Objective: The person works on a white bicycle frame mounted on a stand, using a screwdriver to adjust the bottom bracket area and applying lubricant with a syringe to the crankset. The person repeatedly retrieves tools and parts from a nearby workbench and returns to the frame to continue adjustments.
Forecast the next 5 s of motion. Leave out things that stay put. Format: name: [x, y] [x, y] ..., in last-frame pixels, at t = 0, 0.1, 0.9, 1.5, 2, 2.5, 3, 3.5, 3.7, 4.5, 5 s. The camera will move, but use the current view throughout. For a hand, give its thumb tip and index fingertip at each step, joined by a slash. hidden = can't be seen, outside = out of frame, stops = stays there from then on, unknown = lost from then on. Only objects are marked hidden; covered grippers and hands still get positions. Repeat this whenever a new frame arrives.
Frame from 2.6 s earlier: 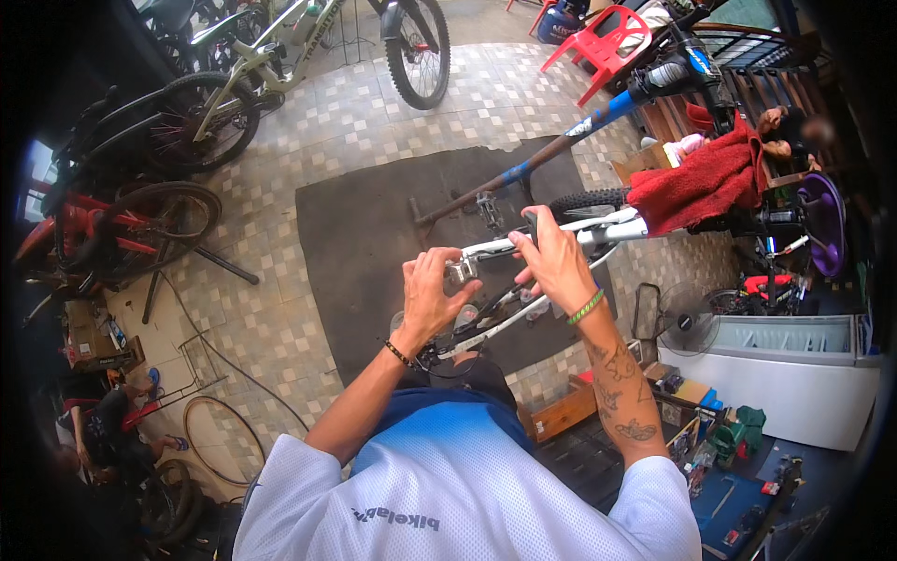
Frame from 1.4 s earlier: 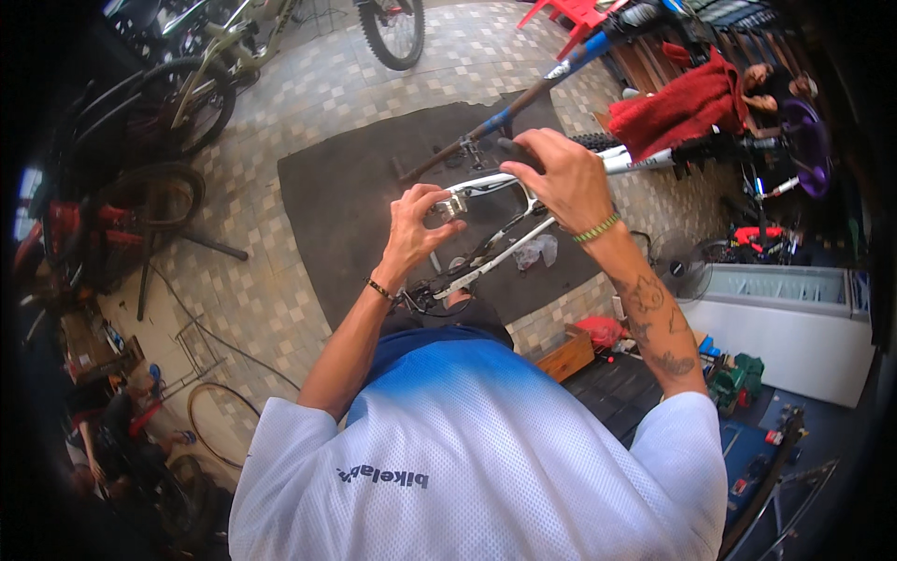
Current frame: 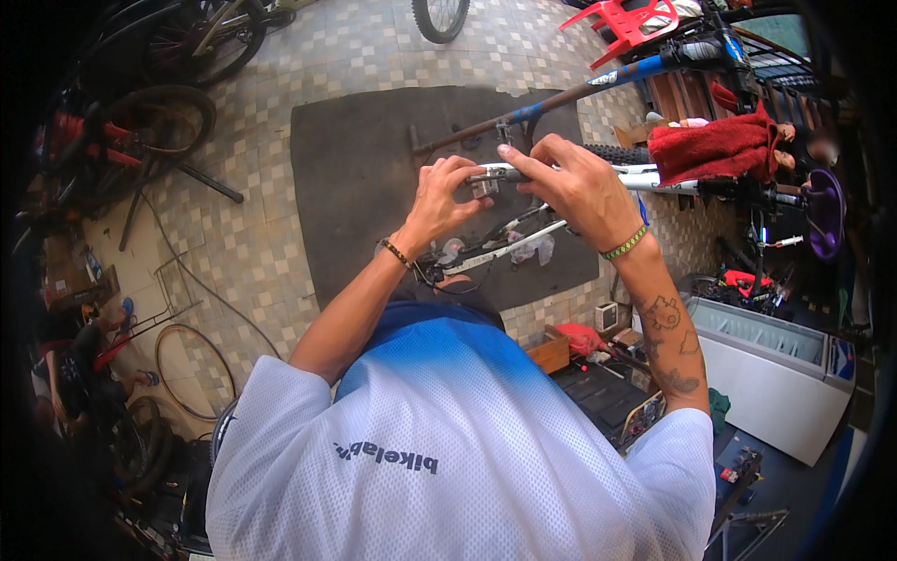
small yellow plastic spacer block: hidden hidden hidden [559, 512] [559, 512] [559, 512] [558, 514] [556, 493] [555, 475] [590, 429] [465, 241]
left hand: [487, 204]/[484, 173] [488, 202]/[484, 171] [460, 197]/[461, 163] [527, 196]/[507, 168] [610, 414]/[614, 402] [609, 423]/[612, 408] [594, 424]/[597, 412] [559, 493]/[554, 490] [559, 483]/[552, 481] [591, 435]/[590, 426] [476, 249]/[469, 237]
right hand: [535, 186]/[504, 152] [532, 180]/[501, 148] [483, 168]/[521, 161] [602, 396]/[610, 388] outside [620, 543]/[611, 546] [558, 516]/[560, 517] [556, 502]/[566, 502] [550, 502]/[557, 502] [554, 504]/[552, 504] [589, 356]/[590, 351]

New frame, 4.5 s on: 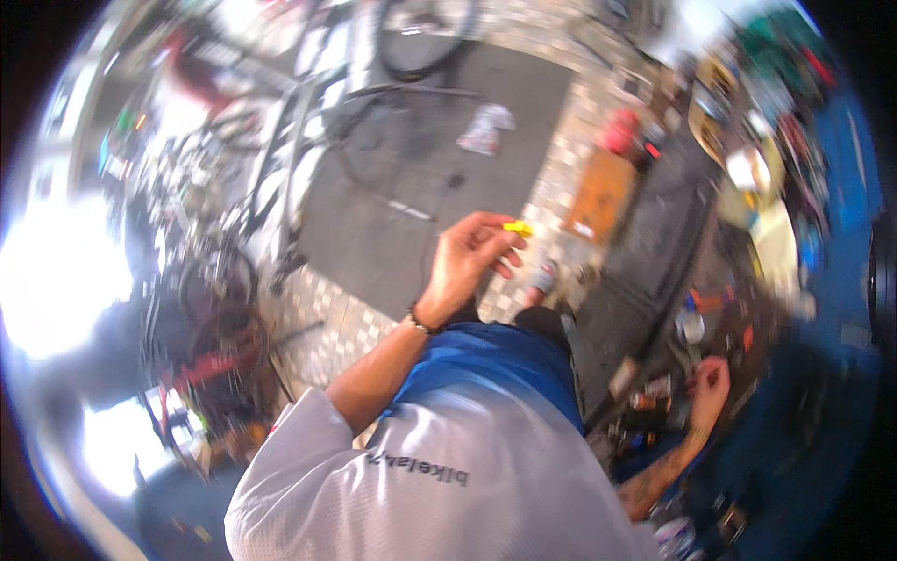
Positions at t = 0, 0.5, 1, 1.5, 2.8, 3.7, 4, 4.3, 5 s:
small yellow plastic spacer block: [517, 229] [262, 242] [271, 229] [269, 234] hidden [389, 208] [664, 351] [721, 327] [721, 324]
left hand: [510, 237]/[512, 226] [255, 243]/[257, 241] [267, 230]/[271, 228] [263, 241]/[269, 232] [259, 245]/[268, 241] [348, 206]/[364, 210] [388, 208]/[402, 212] [440, 268]/[449, 270] [369, 319]/[363, 309]
right hand: [701, 363]/[701, 364] [347, 194]/[351, 188] [302, 198]/[304, 195] [284, 173]/[285, 170] [288, 165]/[290, 163] [385, 217]/[392, 205] [661, 358]/[668, 359] [719, 327]/[722, 327] [793, 465]/[802, 465]

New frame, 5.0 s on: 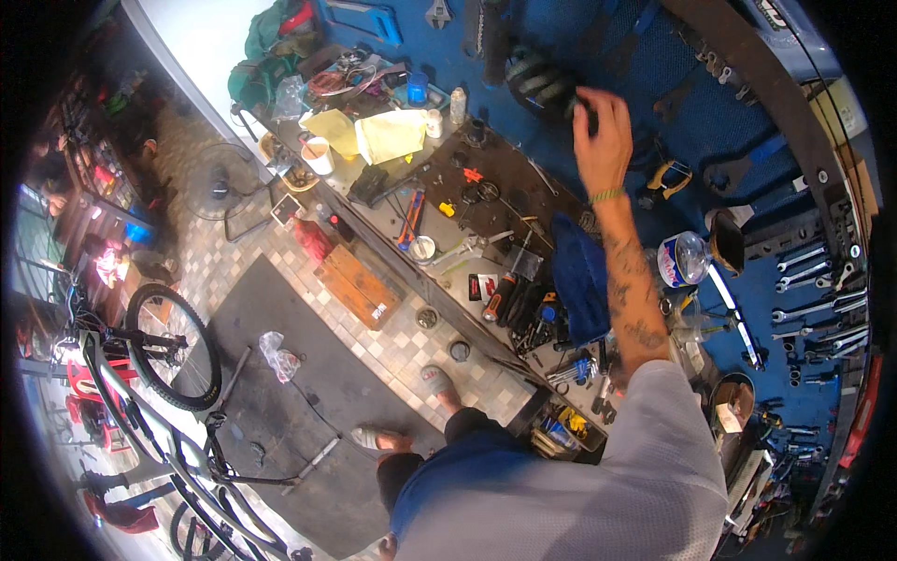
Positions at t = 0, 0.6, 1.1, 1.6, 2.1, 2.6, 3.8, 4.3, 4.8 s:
left hand: [387, 528]/[379, 530] [370, 530]/[357, 533] [387, 521]/[374, 512] [380, 516]/[368, 513] [382, 514]/[373, 514] [297, 545]/[296, 530] outside stops
right hand: [580, 106]/[581, 91] [536, 69]/[538, 49] [539, 67]/[542, 45] [531, 52]/[529, 41] [582, 49]/[574, 32] [321, 534]/[303, 532] outside stops

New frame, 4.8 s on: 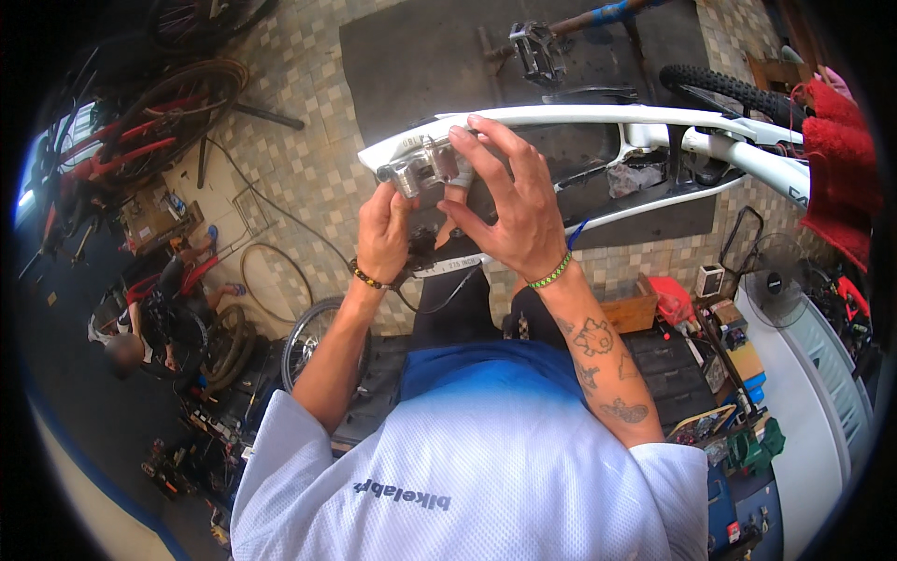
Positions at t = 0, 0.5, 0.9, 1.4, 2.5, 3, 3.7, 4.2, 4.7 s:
left hand: [403, 186]/[414, 188] [403, 188]/[380, 188] [393, 190]/[365, 187] [382, 196]/[370, 182] [383, 196]/[367, 184] [379, 198]/[364, 186] [380, 205]/[368, 181] [337, 223]/[369, 178] [341, 229]/[370, 188]

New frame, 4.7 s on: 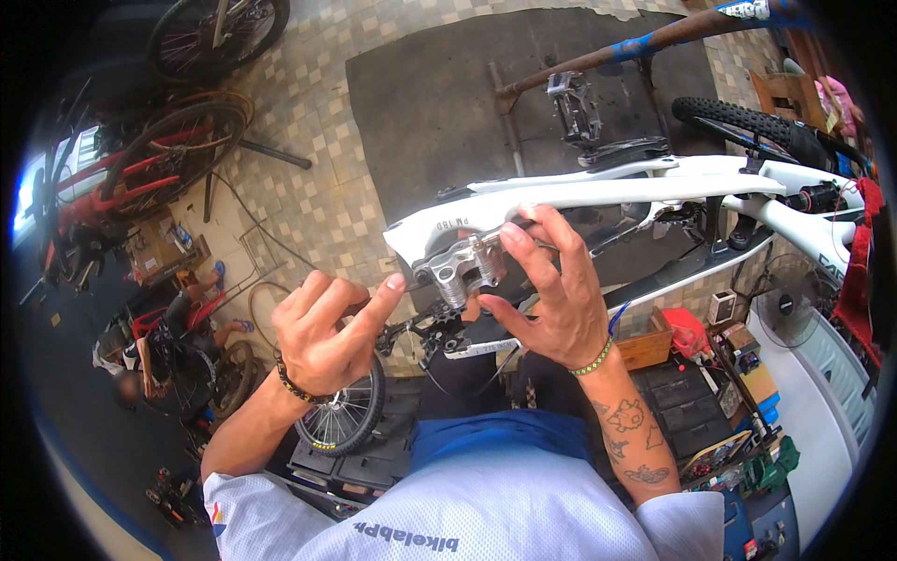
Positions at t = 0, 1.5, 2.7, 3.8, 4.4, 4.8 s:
green and black screwdriver: [405, 288] [400, 290] [402, 295] [400, 292] [328, 345] [512, 385]
left hand: [367, 315]/[401, 278] [349, 313]/[383, 275] [367, 303]/[389, 275] [353, 308]/[388, 271] [344, 359]/[337, 320] [451, 487]/[462, 381]
right hand: [488, 296]/[504, 230] [485, 301]/[506, 222] [487, 306]/[510, 223] [459, 297]/[491, 216] [462, 355]/[519, 268] [524, 430]/[534, 395]

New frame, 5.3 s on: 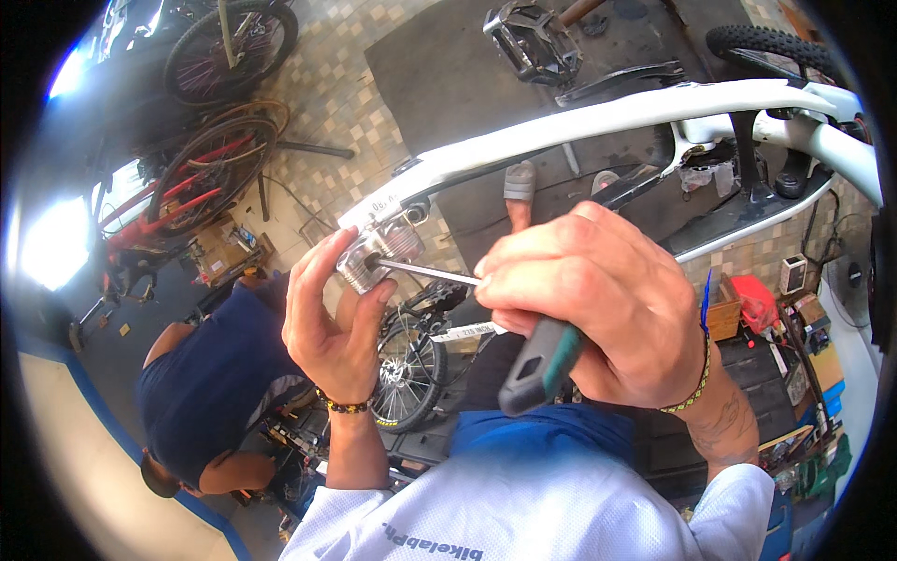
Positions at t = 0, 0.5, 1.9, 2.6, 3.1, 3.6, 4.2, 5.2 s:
green and black screwdriver: [521, 330] [513, 324] [506, 332] [486, 318] [483, 318] [487, 301] [452, 291] [353, 290]
left hand: [390, 280]/[339, 235] [395, 283]/[337, 235] [397, 289]/[338, 236] [396, 290]/[342, 239] [397, 292]/[341, 239] [401, 292]/[351, 242] [385, 293]/[358, 245] [388, 298]/[355, 262]
right hand: [512, 301]/[501, 283] [478, 299]/[452, 255] [473, 295]/[444, 262] [468, 299]/[445, 260] [471, 303]/[444, 270] [410, 270]/[430, 222] [375, 279]/[422, 218] [385, 265]/[368, 229]

